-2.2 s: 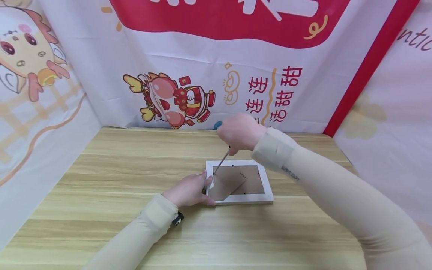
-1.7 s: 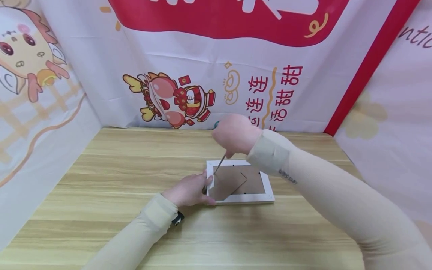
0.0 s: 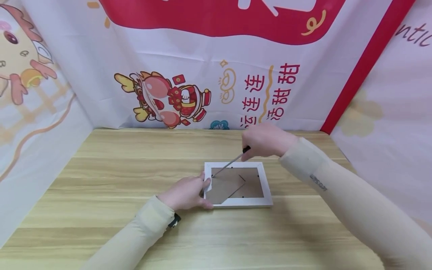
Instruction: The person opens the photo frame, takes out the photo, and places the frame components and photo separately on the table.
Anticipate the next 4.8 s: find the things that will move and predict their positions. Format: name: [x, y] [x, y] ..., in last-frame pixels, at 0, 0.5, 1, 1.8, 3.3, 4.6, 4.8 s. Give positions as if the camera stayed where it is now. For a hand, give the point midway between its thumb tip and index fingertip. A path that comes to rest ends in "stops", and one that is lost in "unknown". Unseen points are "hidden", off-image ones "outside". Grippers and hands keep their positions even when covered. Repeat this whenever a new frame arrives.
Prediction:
black and yellow screwdriver: [241, 154] [226, 149] [216, 155] [215, 155] [227, 151] [211, 158] [214, 157]
right hand: [242, 159] [226, 149] [215, 149] [214, 150] [226, 150] [188, 133] unknown

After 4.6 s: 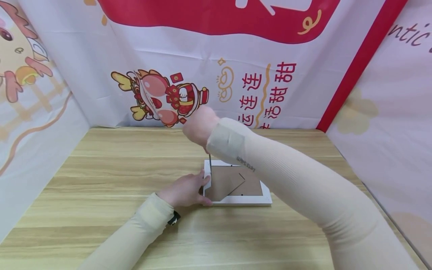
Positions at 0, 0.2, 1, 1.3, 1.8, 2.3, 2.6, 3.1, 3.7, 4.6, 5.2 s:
black and yellow screwdriver: [210, 156] [213, 155] [225, 150] [219, 151] [216, 153] [213, 154] [220, 152] [238, 134] [265, 138] [296, 160] [296, 171]

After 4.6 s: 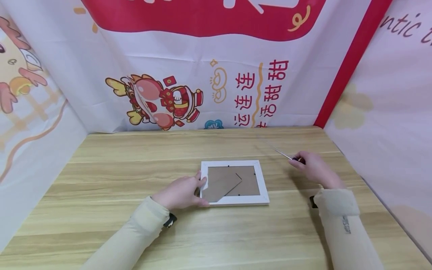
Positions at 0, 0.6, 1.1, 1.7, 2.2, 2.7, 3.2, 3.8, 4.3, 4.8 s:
black and yellow screwdriver: [290, 158] [291, 169] [293, 169] stops
left hand: [205, 191] [206, 191] [206, 191] [206, 190] [206, 191] [206, 190] [205, 189] [203, 167] [202, 170] [200, 170]
right hand: [287, 163] [289, 174] [289, 175] [292, 175] [294, 169] [281, 167] [262, 190] [262, 200] [263, 198] [261, 193]

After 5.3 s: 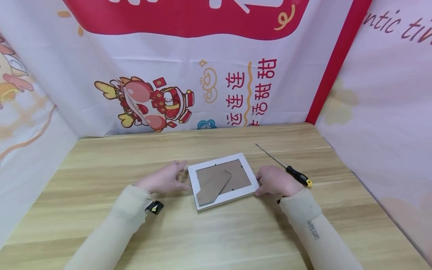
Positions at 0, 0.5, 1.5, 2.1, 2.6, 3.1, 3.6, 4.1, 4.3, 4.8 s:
white photo frame: [222, 180] [220, 179] [228, 169] [222, 182] [224, 186] stops
left hand: [186, 174] [188, 170] [190, 176] [191, 212] [202, 224] [205, 209] [194, 172] [192, 183] [191, 191] [194, 210]
right hand: [252, 190] [244, 189] [257, 158] [237, 158] [226, 158] [228, 157] [250, 201] [254, 189] [250, 173] [233, 165]

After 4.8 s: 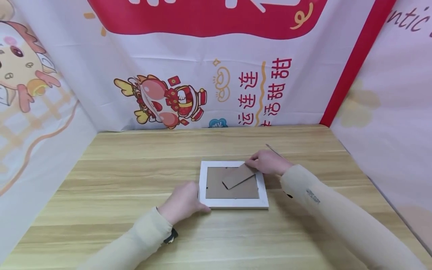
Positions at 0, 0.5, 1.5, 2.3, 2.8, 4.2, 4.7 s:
black and yellow screwdriver: [283, 158] [283, 158] [294, 167] [254, 168] [247, 176] [217, 169] [186, 164]
left hand: [203, 206] [201, 207] [200, 184] stops
right hand: [243, 165] [242, 163] [299, 173] [263, 178] [256, 185] [243, 182] [223, 172]

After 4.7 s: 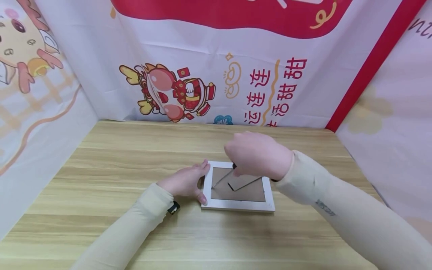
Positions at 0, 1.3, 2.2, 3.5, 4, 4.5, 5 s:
black and yellow screwdriver: [233, 170] [261, 184] [260, 179] [240, 167] [220, 167] [210, 171] [211, 171]
right hand: [234, 173] [260, 186] [258, 183] [242, 172] [219, 163] [205, 161] [206, 159]

